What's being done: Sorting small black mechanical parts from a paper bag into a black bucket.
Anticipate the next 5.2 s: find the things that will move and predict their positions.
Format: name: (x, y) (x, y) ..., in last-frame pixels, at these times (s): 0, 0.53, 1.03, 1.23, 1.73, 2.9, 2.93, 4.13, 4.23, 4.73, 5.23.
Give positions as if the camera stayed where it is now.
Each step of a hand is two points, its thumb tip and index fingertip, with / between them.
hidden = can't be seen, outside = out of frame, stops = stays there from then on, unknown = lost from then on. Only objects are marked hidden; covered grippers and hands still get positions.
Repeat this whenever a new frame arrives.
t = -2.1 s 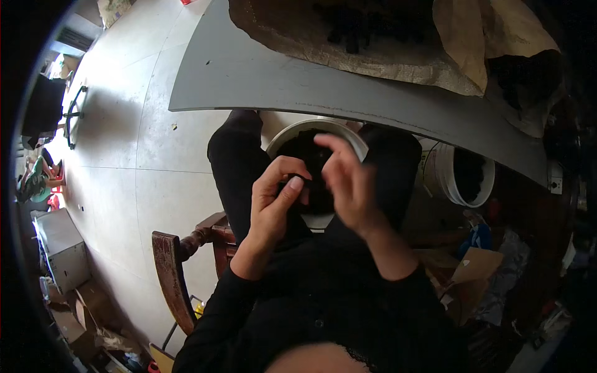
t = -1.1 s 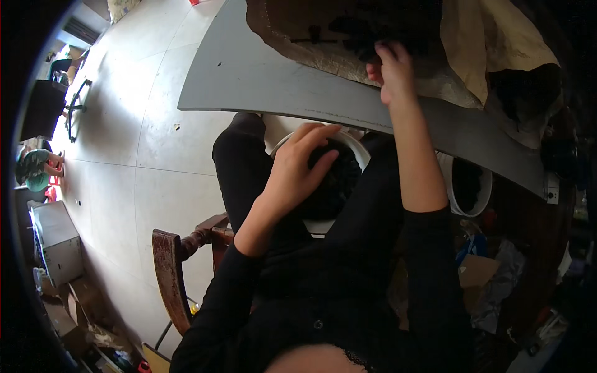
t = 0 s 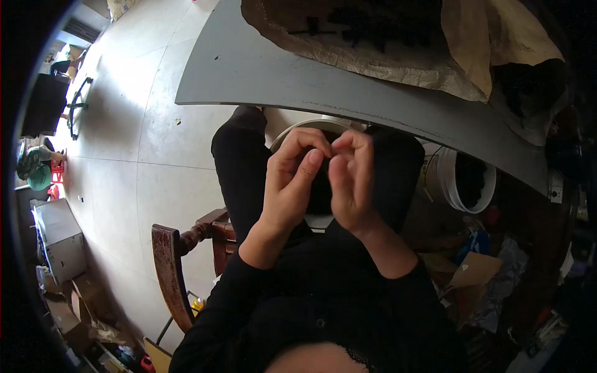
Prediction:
small black plastic part: (326, 160) (325, 178) (326, 198) (316, 229) (272, 181) hidden hidden hidden hidden hidden hidden
small black plastic part: (312, 28) (312, 28) (312, 28) (312, 28) (312, 28) (318, 175) (317, 175) (322, 202) (320, 216) (298, 190) hidden
left hand: (322, 154)/(327, 152) (327, 190)/(326, 160) (330, 220)/(322, 189) (315, 240)/(317, 216) (272, 179)/(274, 177) (310, 164)/(315, 165) (309, 163)/(314, 165) (328, 220)/(318, 195) (320, 232)/(314, 207) (307, 204)/(304, 189) (294, 152)/(301, 150)
right hand: (334, 157)/(335, 148) (351, 167)/(334, 161) (339, 186)/(331, 191) (323, 224)/(321, 223) (299, 58)/(299, 47) (310, 176)/(318, 147) (308, 179)/(318, 150) (334, 187)/(325, 189) (329, 208)/(321, 209) (318, 168)/(322, 159) (359, 63)/(360, 47)

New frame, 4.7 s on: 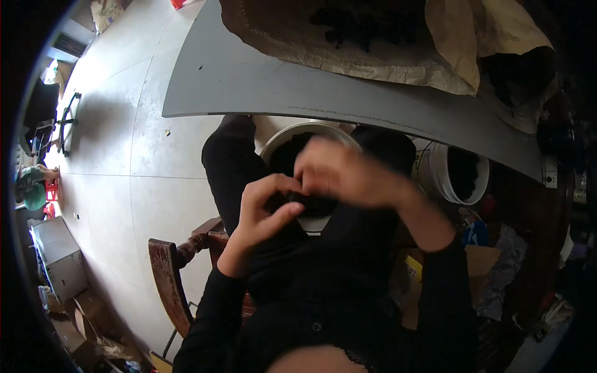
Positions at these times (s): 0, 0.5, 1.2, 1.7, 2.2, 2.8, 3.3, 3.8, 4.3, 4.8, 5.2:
small black plastic part: hidden (353, 57) (315, 171) (318, 185) (314, 224) (296, 174) (296, 180) hidden hidden hidden hidden
small black plastic part: hidden hidden hidden hidden hidden hidden (378, 32) (314, 167) (316, 187) (308, 233) (312, 238)
left hand: (301, 210)/(297, 195) (285, 159)/(292, 156) (317, 175)/(319, 164) (317, 196)/(313, 171) (310, 240)/(308, 217) (288, 184)/(288, 169) (294, 191)/(298, 168) (301, 173)/(301, 146) (318, 197)/(315, 179) (297, 228)/(299, 221) (310, 248)/(305, 233)
right hand: (310, 174)/(313, 163) (346, 63)/(347, 47) (328, 162)/(316, 148) (337, 183)/(329, 174) (322, 224)/(312, 220) (366, 33)/(370, 24) (375, 23)/(378, 21) (335, 147)/(302, 169) (326, 174)/(314, 192) (301, 235)/(307, 221) (315, 219)/(309, 227)

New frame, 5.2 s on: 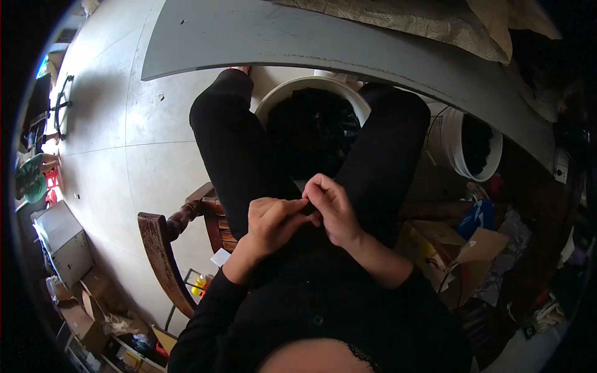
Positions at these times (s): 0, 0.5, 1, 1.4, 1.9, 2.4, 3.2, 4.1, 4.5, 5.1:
small black plastic part: (309, 208) (294, 231) hidden hidden hidden hidden hidden hidden hidden hidden
small black plastic part: hidden hidden outside (283, 144) (297, 168) (292, 175) (256, 160) hidden hidden hidden
small black plastic part: hidden hidden hidden hidden hidden hidden hidden outside (299, 85) (307, 114)
left hand: (306, 219)/(301, 203) (291, 241)/(296, 225) (233, 162)/(253, 180) (283, 164)/(271, 117) (296, 164)/(298, 158) (295, 182)/(289, 161) (241, 157)/(254, 150) (275, 116)/(274, 114) (294, 96)/(288, 86) (302, 121)/(308, 115)
right hand: (313, 186)/(306, 195) (294, 238)/(295, 233) outside (296, 156)/(293, 141) (304, 136)/(302, 127) (325, 157)/(300, 154) (296, 60)/(301, 51) (364, 0)/outside (318, 94)/(318, 64) (311, 119)/(309, 98)

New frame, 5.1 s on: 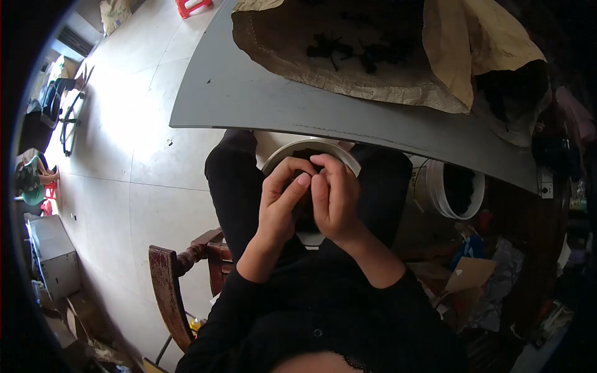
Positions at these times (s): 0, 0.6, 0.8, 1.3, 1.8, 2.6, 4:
small black plastic part: (313, 172) (315, 194) (314, 209) (311, 236) hidden hidden hidden
small black plastic part: hidden hidden hidden hidden (371, 60) (318, 186) (326, 201)
left hand: (310, 177)/(314, 172) (315, 207)/(309, 186) (314, 222)/(308, 198) (304, 247)/(311, 229) (316, 209)/(317, 187) (315, 194)/(311, 176) (325, 214)/(318, 193)
right hand: (317, 175)/(315, 159) (335, 180)/(322, 182) (326, 200)/(317, 199) (314, 243)/(303, 236) (367, 64)/(375, 53) (341, 163)/(309, 159) (348, 187)/(323, 190)

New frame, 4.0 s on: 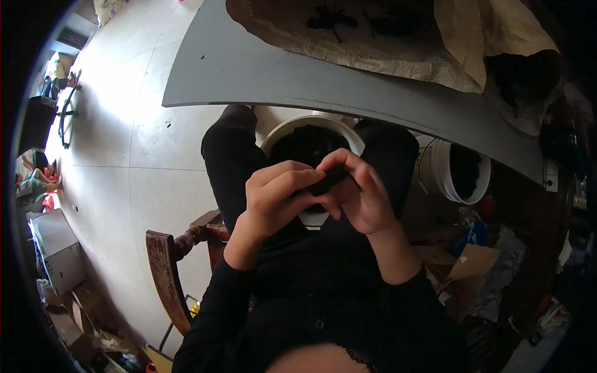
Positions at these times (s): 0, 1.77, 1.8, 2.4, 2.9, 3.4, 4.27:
small black plastic part: hidden (320, 93) (315, 112) (313, 158) (306, 233) (295, 181) hidden
left hand: (326, 194)/(318, 172) (296, 143)/(278, 119) (298, 144)/(282, 119) (301, 173)/(305, 149) (301, 250)/(307, 227) (300, 195)/(298, 178) (284, 184)/(289, 189)
right hand: (351, 165)/(324, 169) (324, 74)/(317, 82) (322, 85)/(315, 93) (347, 134)/(318, 164) (311, 245)/(312, 236) (312, 201)/(321, 159) (327, 63)/(324, 48)

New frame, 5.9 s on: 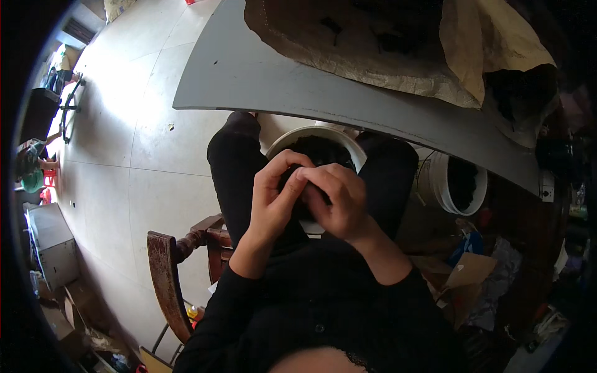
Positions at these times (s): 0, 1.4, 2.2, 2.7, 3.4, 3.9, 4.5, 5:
small black plastic part: (309, 185) (275, 193) hidden hidden hidden hidden hidden hidden
small black plastic part: (331, 25) (341, 23) (308, 168) (306, 180) (306, 208) (306, 198) hidden hidden
bunch of black plastic parts: (396, 42) (396, 42) (396, 42) (396, 42) (396, 42) (396, 42) (358, 49) (340, 51)
left hand: (309, 175)/(312, 166) (265, 163)/(279, 176) (313, 176)/(313, 159) (304, 173)/(310, 172) (327, 220)/(320, 198) (320, 218)/(320, 191) (319, 209)/(327, 177) (314, 203)/(322, 177)
right hand: (311, 184)/(310, 167) (345, 38)/(334, 26) (317, 154)/(298, 141) (310, 184)/(313, 159) (344, 188)/(323, 191) (323, 185)/(323, 168) (353, 42)/(361, 27) (363, 35)/(363, 16)

